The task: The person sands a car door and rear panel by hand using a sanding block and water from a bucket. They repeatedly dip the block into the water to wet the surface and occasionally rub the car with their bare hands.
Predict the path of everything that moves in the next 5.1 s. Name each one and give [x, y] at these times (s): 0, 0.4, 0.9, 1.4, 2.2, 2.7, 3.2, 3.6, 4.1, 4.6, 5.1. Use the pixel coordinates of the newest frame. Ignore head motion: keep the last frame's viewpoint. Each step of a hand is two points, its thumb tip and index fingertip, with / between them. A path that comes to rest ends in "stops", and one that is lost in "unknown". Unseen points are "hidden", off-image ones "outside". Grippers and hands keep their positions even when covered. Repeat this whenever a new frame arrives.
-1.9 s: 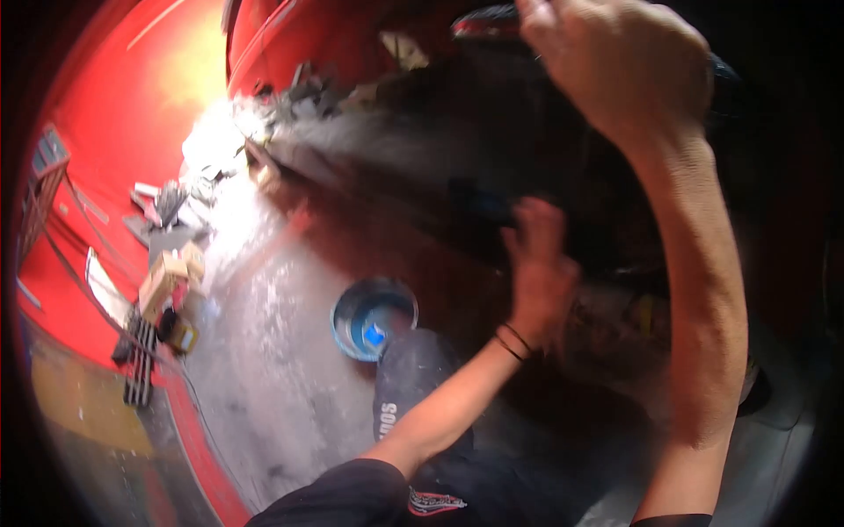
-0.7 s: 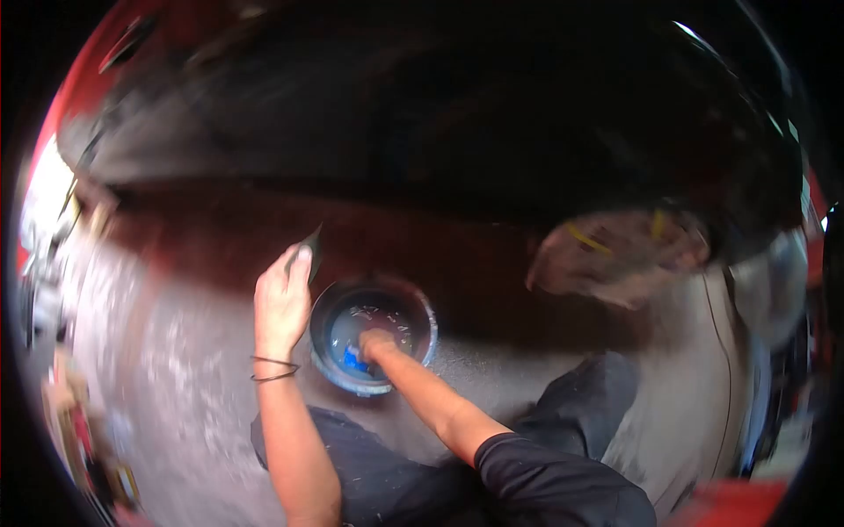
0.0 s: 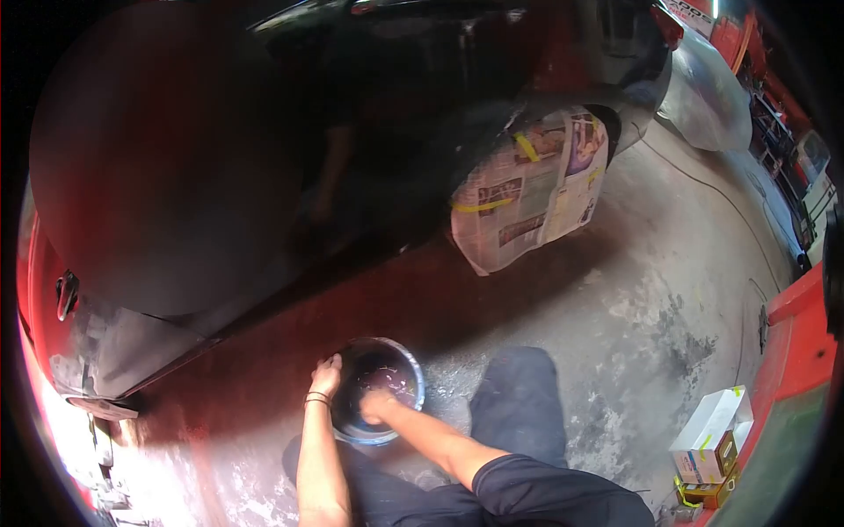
round blue water bucket: [374, 390] [375, 388] [370, 391] [375, 390] [361, 400] [367, 391] [363, 389] [355, 397] [366, 391] [344, 393] [344, 393]
blue and red sanding block: [364, 407] [359, 400] [350, 374] [364, 282] [203, 51] [318, 49] [321, 29] [256, 39] [338, 54] [321, 275] [315, 325]
dark grey sandpaper sheet: hidden hidden hidden hidden hidden hidden hidden hidden hidden [330, 346] [315, 337]
left hand: [338, 354]/[336, 354] [332, 352]/[330, 356] [327, 340]/[331, 345] [341, 346]/[343, 351] [343, 349]/[343, 350] [340, 347]/[340, 348] [338, 352]/[339, 352] [339, 352]/[341, 351] [341, 353]/[341, 351] [332, 355]/[330, 336] [300, 318]/[324, 314]
right hand: [374, 414]/[372, 411] [353, 395]/[357, 393] [349, 369]/[353, 360] [364, 290]/[378, 268] [214, 77]/[212, 46] [321, 68]/[330, 33] [333, 52]/[334, 18] [262, 65]/[261, 41] [344, 74]/[352, 42] [323, 277]/[343, 248] [312, 337]/[333, 308]

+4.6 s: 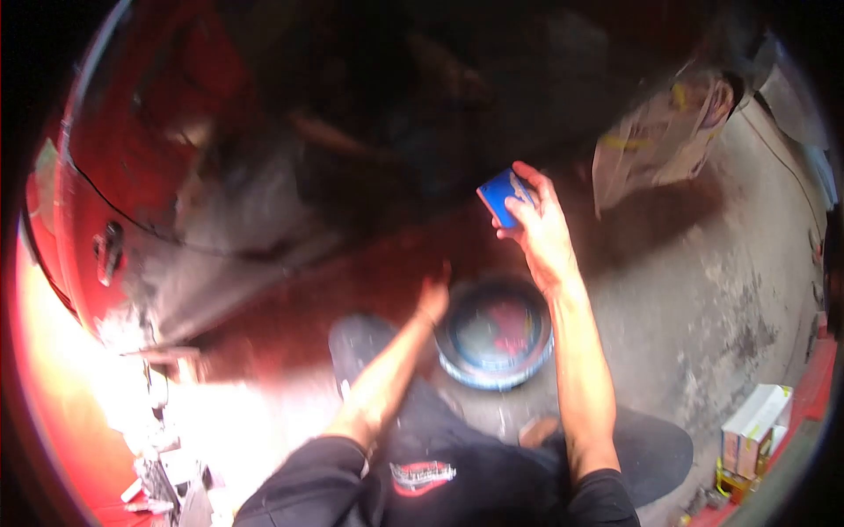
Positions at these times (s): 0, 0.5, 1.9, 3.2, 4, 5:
blue and red sanding block: [502, 198] [474, 256] [470, 45] outside outside outside
dark grey sandpaper sheet: [444, 273] [455, 267] [456, 44] outside outside outside
left hand: [448, 283]/[444, 262] [440, 245]/[464, 240] [292, 106]/[286, 55] [152, 62]/[128, 31] [148, 63]/[126, 32] [153, 61]/[132, 26]
right hand: [505, 200]/[519, 167] [464, 270]/[489, 236] [454, 80]/[481, 56] outside outside outside

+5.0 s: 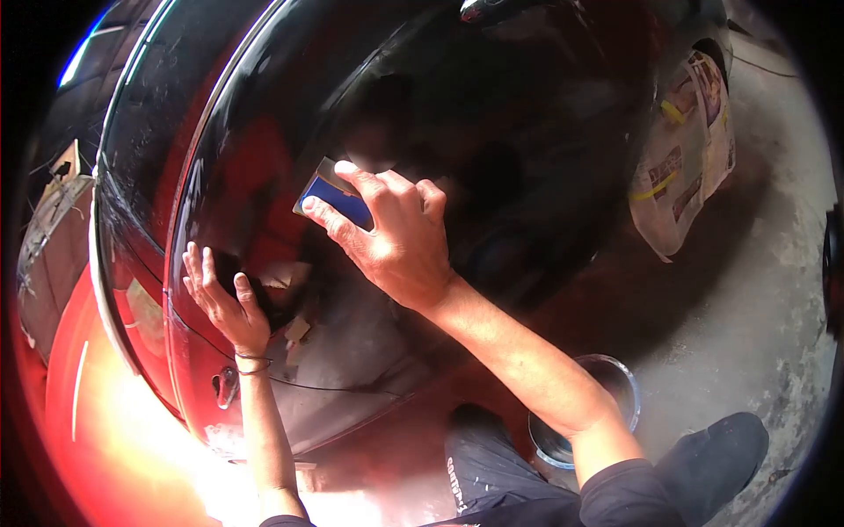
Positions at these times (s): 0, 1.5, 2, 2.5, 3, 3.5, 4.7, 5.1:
blue and red sanding block: [338, 200] [344, 115] [338, 103] [341, 102] [332, 112] [384, 97] [279, 113] [293, 49]
dark grey sandpaper sheet: [320, 183] [334, 109] [330, 99] [331, 98] [321, 109] [366, 101] [190, 232] [207, 200]
left hand: [238, 273]/[206, 246] [228, 275]/[196, 253] [228, 277]/[196, 257] [227, 276]/[196, 254] [227, 274]/[197, 253] [227, 280]/[199, 260] [186, 264]/[179, 226] [205, 232]/[199, 206]
right hand: [342, 224]/[317, 205] [354, 163]/[328, 133] [359, 140]/[339, 115] [347, 155]/[325, 127] [355, 135]/[330, 116] [382, 130]/[376, 89] [267, 118]/[284, 94] [275, 52]/[300, 45]

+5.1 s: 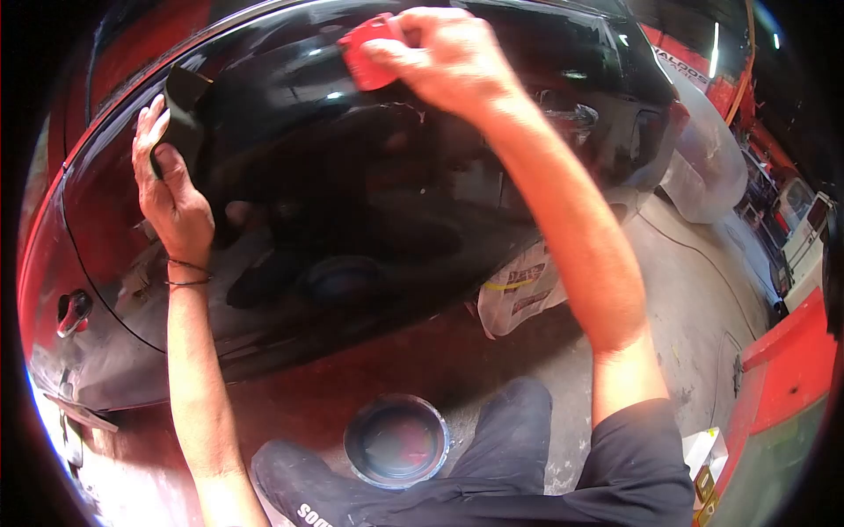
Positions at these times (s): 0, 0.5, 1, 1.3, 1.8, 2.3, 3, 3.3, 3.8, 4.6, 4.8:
round blue water bucket: [396, 441] [396, 441] [396, 441] [396, 441] [396, 441] [396, 441] [396, 441] [396, 441] [396, 441] [504, 388] [507, 386]
blue and red sanding block: [373, 51] [628, 69] [464, 351] [438, 367] [428, 398] [460, 386] [458, 354] [401, 444] [440, 411] [492, 394] [492, 394]
dark grey sandpaper sheet: [185, 112] [190, 111] [196, 118] [203, 113] [202, 115] [202, 118] [207, 111] [319, 288] [389, 190] [508, 62] [531, 43]
left hand: [162, 145]/[172, 111] [164, 146]/[169, 109] [196, 150]/[192, 131] [200, 148]/[196, 127] [190, 155]/[198, 126] [186, 148]/[197, 133] [185, 142]/[198, 121] [295, 333]/[312, 308] [434, 443]/[439, 431] [522, 85]/[559, 67] [516, 92]/[548, 68]
right hand: [366, 44]/[376, 48] [636, 74]/[631, 67] [471, 357]/[473, 342] [435, 374]/[446, 366] [423, 397]/[438, 394] [461, 383]/[467, 381] [455, 354]/[462, 348] [402, 441]/[402, 433] [443, 415]/[440, 405] [512, 363]/[509, 352] [512, 358]/[512, 342]

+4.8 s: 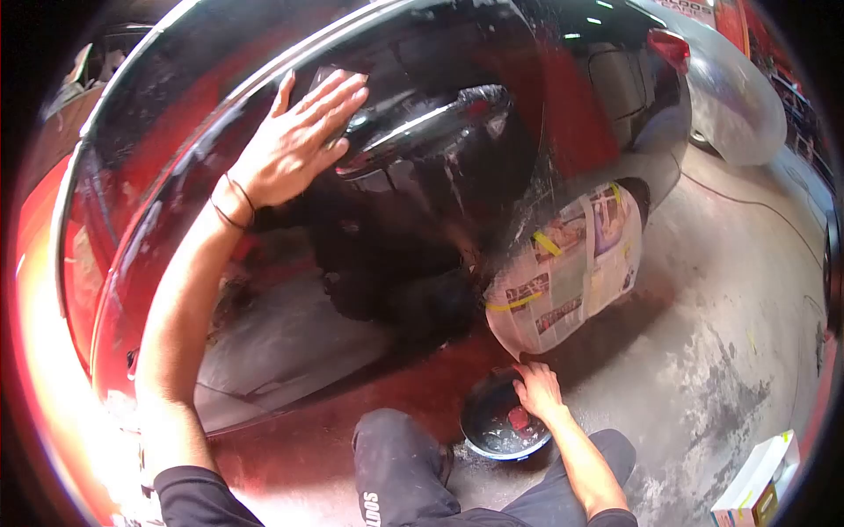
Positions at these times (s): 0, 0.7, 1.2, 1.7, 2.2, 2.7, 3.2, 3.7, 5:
dark grey sandpaper sheet: [330, 82] hidden hidden [288, 53] [345, 36] [380, 28] hidden hidden hidden
left hand: [344, 133]/[369, 88] [429, 46]/[471, 25] [437, 29]/[477, 12] [294, 41]/[316, 70] [270, 65]/[305, 26] [280, 63]/[317, 33] [277, 52]/[313, 17] [277, 59]/[312, 16] [262, 46]/[280, 14]
right hand: [518, 383]/[519, 366] outside outside outside/[343, 44] [279, 82]/[328, 57] [345, 39]/[392, 21] [373, 1]/outside outside [320, 33]/[374, 16]

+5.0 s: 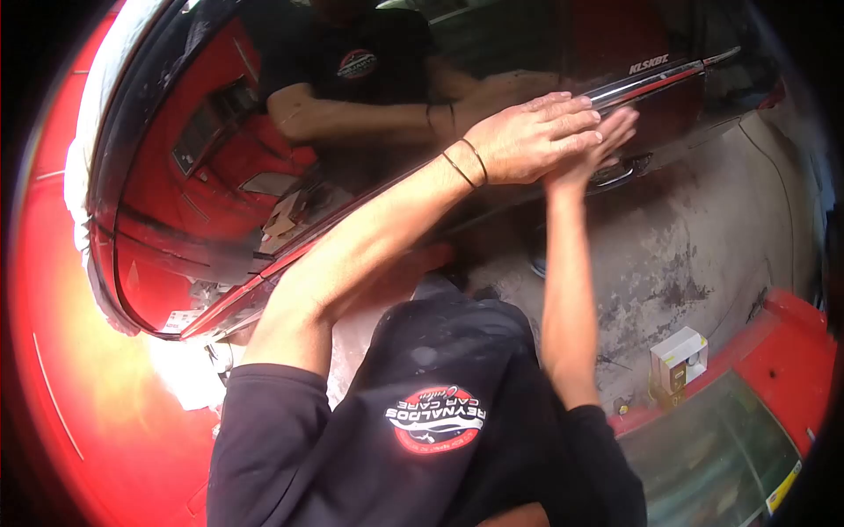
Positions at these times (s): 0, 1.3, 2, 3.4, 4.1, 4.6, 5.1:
left hand: [560, 147]/[593, 131] [180, 130]/[178, 102] unknown
right hand: [592, 115]/[631, 108] [439, 201]/[484, 174] [564, 141]/[600, 128] [652, 121]/[682, 104] [695, 96]/[716, 87] [691, 113]/[708, 106] [687, 106]/[705, 99]

